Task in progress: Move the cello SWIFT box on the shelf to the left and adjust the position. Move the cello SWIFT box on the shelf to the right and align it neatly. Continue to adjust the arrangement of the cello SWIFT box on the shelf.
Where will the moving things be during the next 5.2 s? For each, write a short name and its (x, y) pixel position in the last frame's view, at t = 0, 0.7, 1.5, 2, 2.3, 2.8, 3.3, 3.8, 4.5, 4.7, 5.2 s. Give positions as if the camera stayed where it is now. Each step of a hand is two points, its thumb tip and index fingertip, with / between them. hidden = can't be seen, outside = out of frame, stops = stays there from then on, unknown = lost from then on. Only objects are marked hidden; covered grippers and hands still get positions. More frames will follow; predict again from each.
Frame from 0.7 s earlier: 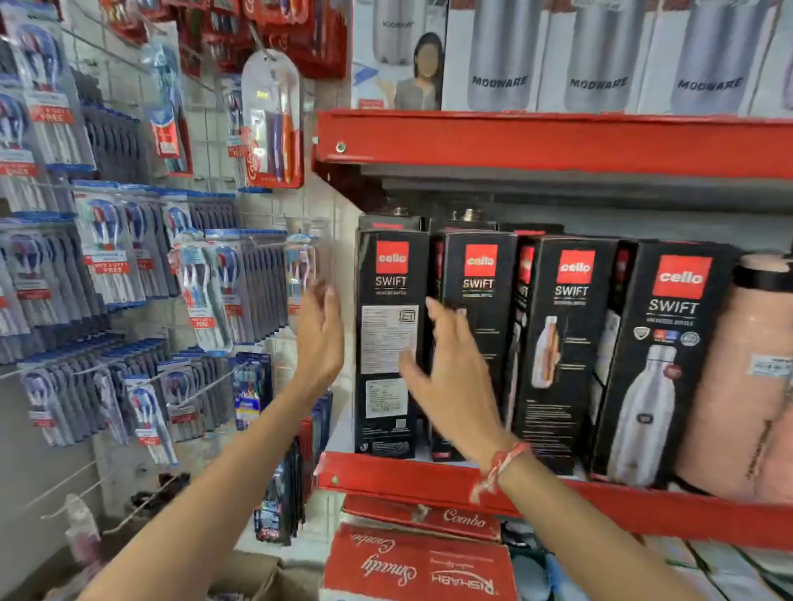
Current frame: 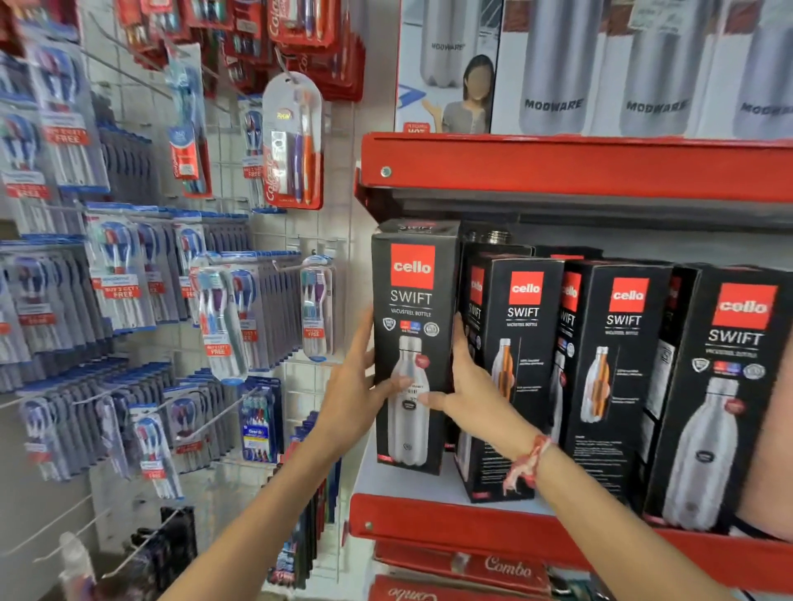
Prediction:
black cello SWIFT bottle box with price sticker: (414, 351) (420, 371) (418, 369) (418, 369) (418, 369) (418, 369) (418, 369) (418, 369) (418, 369) (422, 371) (412, 373)
black cello SWIFT bottle box: (610, 379) (610, 379) (610, 379) (610, 379) (610, 379) (614, 384) (637, 375) (607, 380) (598, 379) stops
left hand: (405, 380)/(373, 304) (412, 381)/(373, 321) (500, 400)/(467, 327) (495, 395)/(469, 326) (486, 396)/(465, 338) (561, 408)/(538, 368) (647, 415)/(577, 311) (598, 400)/(566, 320) (442, 374)/(443, 354) (391, 387)/(379, 355) (355, 416)/(370, 379)
right hand: (417, 397)/(456, 311) (480, 373)/(535, 326) (535, 399)/(580, 303) (525, 385)/(554, 316) (576, 373)/(585, 325) (573, 406)/(671, 337) (667, 417)/(712, 308) (627, 392)/(650, 313) (472, 395)/(480, 354) (433, 411)/(458, 381) (435, 424)/(453, 386)

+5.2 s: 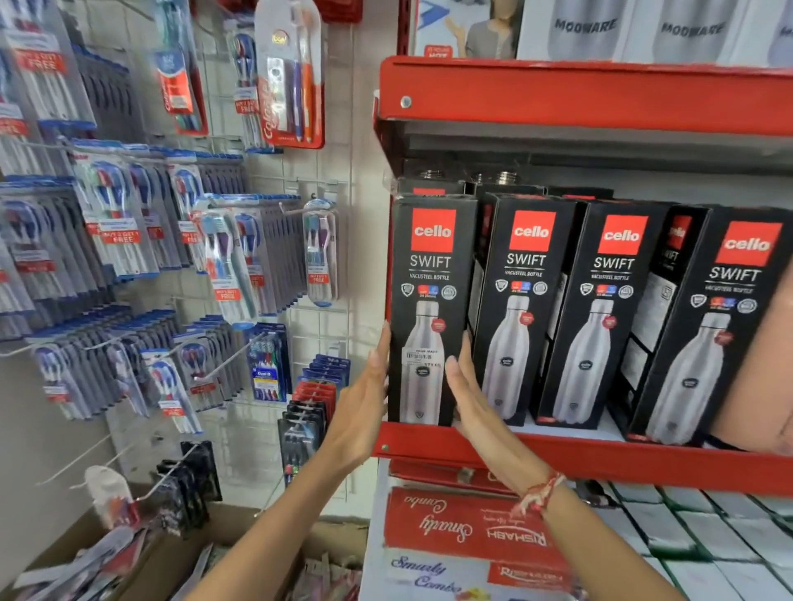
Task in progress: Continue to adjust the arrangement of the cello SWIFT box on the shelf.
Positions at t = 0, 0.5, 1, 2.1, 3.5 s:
black cello SWIFT bottle box: (601, 315) (601, 315) (601, 315) (601, 319) (615, 326)
black cello SWIFT bottle box: (708, 327) (708, 327) (708, 327) (708, 327) (684, 329)
left hand: (378, 350)/(387, 318) (491, 377)/(477, 351) (488, 376)/(465, 362) (588, 382)/(537, 375) (702, 405)/(631, 399)
right hand: (452, 357)/(465, 324) (539, 364)/(538, 353) (549, 365)/(525, 362) (634, 374)/(610, 362) (741, 394)/(700, 372)

